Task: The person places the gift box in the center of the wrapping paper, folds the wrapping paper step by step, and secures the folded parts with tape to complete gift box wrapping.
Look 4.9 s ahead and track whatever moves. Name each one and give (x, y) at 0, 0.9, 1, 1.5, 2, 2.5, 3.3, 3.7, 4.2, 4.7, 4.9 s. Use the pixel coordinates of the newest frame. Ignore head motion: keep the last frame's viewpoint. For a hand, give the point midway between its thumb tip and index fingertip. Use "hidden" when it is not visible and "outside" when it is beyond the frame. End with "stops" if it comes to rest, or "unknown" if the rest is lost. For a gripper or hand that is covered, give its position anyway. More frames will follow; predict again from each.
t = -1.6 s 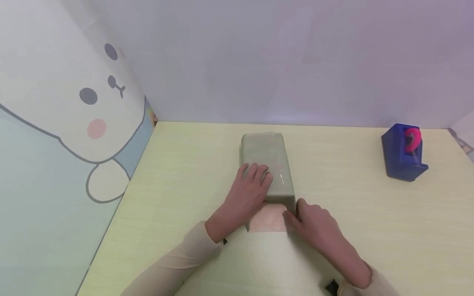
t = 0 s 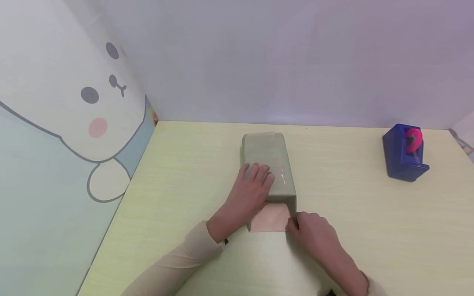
right hand: (299, 229) (297, 229) (292, 230) (287, 225) (298, 223) (297, 211) (300, 227) (297, 221) (298, 228) (294, 206) (282, 196)

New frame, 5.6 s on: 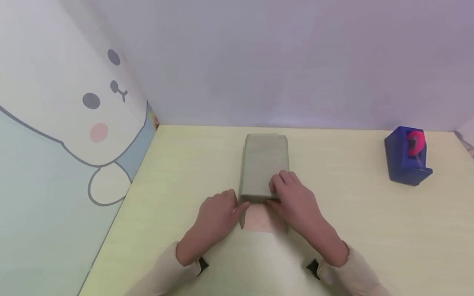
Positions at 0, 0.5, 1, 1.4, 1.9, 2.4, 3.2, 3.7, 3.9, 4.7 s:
left hand: (240, 210) (235, 227) (234, 212) (235, 229) (250, 224) (249, 215) (233, 208) (229, 222) (244, 224) (264, 192)
right hand: (274, 200) (274, 196) (275, 196) (274, 197) (274, 197) (274, 197) (274, 198) (274, 198) (274, 198) (295, 203)

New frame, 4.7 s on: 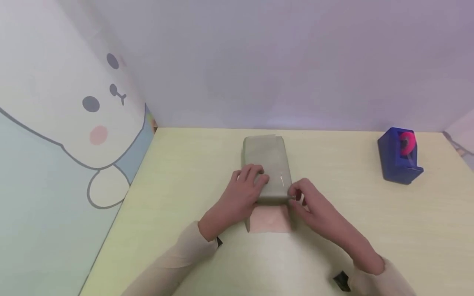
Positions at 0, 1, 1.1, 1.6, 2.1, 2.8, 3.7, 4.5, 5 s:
right hand: (293, 203) (287, 222) (289, 223) (287, 221) (276, 216) (274, 215) (283, 222) (271, 238) (275, 224)

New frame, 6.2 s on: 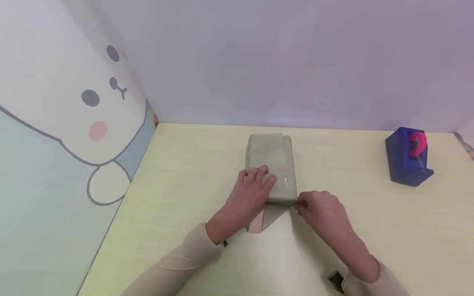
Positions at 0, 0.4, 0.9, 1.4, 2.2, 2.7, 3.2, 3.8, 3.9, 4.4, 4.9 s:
left hand: (269, 194) (268, 190) (269, 190) (268, 189) (270, 193) (260, 196) (255, 191) (260, 197) (261, 197) (263, 195) (267, 196)
right hand: (298, 212) (297, 210) (296, 213) (283, 232) (292, 195) (283, 196) stops

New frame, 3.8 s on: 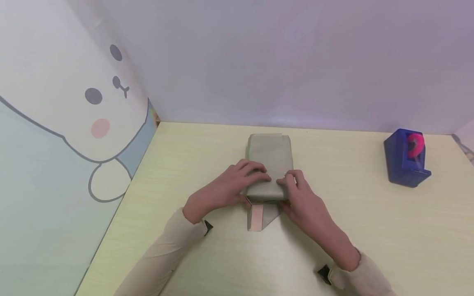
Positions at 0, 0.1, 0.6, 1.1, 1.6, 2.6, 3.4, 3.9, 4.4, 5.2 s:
left hand: (260, 195) (260, 195) (262, 194) (267, 194) stops
right hand: (282, 195) (282, 195) (281, 195) (283, 195) (282, 195) (290, 208) (282, 218) (278, 217) (279, 225) (280, 233)

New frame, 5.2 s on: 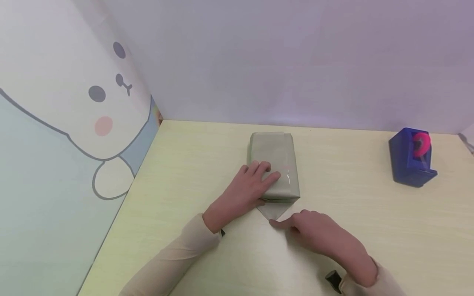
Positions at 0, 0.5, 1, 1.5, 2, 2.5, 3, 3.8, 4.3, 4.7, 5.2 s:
left hand: (272, 192) (272, 191) (272, 192) (271, 191) (248, 201) (245, 204) (240, 205) (245, 205) (246, 203) (250, 187) (276, 190)
right hand: (283, 232) (288, 223) (282, 189) (276, 184) stops

